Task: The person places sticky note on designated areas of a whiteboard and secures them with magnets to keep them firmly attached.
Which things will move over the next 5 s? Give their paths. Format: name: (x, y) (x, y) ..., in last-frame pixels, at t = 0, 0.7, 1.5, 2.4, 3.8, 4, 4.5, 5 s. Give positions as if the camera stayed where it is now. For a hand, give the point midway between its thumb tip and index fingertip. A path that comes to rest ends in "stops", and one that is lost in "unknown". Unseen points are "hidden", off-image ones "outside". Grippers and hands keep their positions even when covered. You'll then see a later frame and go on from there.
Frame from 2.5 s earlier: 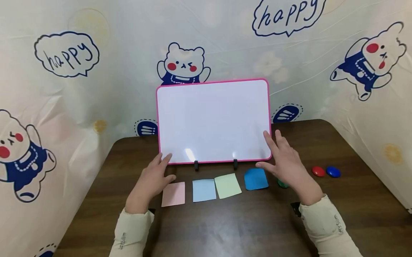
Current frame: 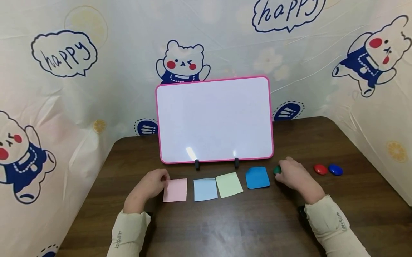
pink sticky note: (175, 190) (178, 181) (172, 170) (173, 161) (179, 133) (179, 130) (178, 122) (177, 121)
left hand: (161, 184) (164, 172) (157, 161) (160, 157) (163, 132) (164, 129) (163, 122) (162, 121)

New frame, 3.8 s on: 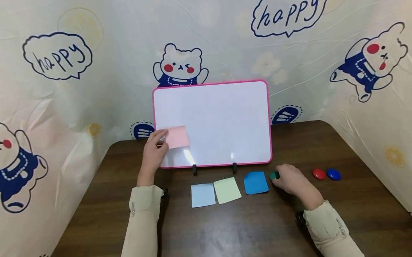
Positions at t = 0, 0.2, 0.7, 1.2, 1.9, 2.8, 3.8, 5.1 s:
pink sticky note: (176, 137) (177, 134) (175, 126) stops
green round magnet: (276, 176) (275, 176) (275, 176) (273, 174) (243, 154) (196, 129) (175, 120) (174, 121)
left hand: (160, 136) (161, 133) (160, 126) (159, 124) (160, 124) (161, 123) (161, 123) (160, 128)
right hand: (269, 178) (270, 178) (269, 178) (267, 178) (238, 158) (190, 132) (168, 122) (200, 127)

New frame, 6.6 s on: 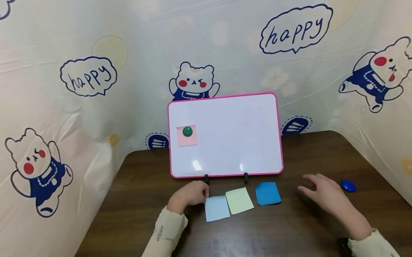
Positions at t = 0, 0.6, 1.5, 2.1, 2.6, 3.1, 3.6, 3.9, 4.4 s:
light blue sticky note: (217, 208) (214, 209) (212, 204) (206, 197) (209, 185) (209, 174) (209, 166) (209, 163) (209, 158)
left hand: (198, 201) (198, 199) (199, 192) (200, 183) (199, 175) (198, 167) (197, 162) (196, 161) (196, 158)
right hand: (294, 185) (297, 198) (303, 196) stops

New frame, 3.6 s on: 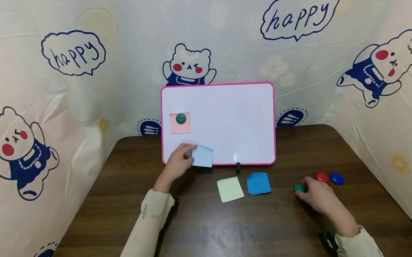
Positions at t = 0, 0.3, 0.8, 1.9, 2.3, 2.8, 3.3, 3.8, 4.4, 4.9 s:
light blue sticky note: (202, 156) (202, 153) (202, 149) (205, 134) (205, 127) (205, 122) stops
left hand: (189, 152) (189, 150) (189, 148) (191, 133) (191, 126) (191, 122) stops

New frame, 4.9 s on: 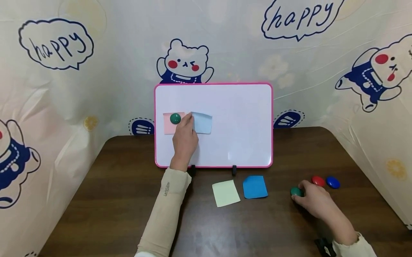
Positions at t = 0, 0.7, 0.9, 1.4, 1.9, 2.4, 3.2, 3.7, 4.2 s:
green round magnet: (296, 193) (296, 193) (296, 193) (296, 193) (295, 193) (295, 193) (295, 193) (281, 187) (246, 161)
right hand: (290, 193) (290, 195) (290, 194) (289, 195) (289, 195) (289, 194) (290, 194) (275, 189) (239, 165)

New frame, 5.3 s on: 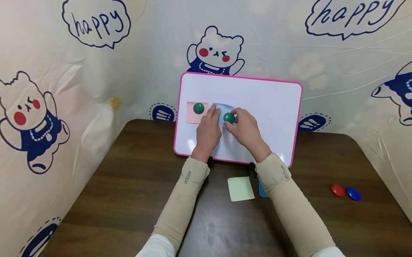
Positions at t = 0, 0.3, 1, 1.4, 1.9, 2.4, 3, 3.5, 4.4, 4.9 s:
green round magnet: (229, 119) (227, 116) (226, 111) stops
left hand: (212, 115) (212, 115) (212, 115) (211, 115) (211, 114) (211, 115) (212, 117) (231, 144) (223, 181) (221, 178)
right hand: (222, 119) (221, 117) (220, 112) (219, 111) (219, 111) (219, 111) (239, 116) (273, 141) (333, 185) (334, 189)

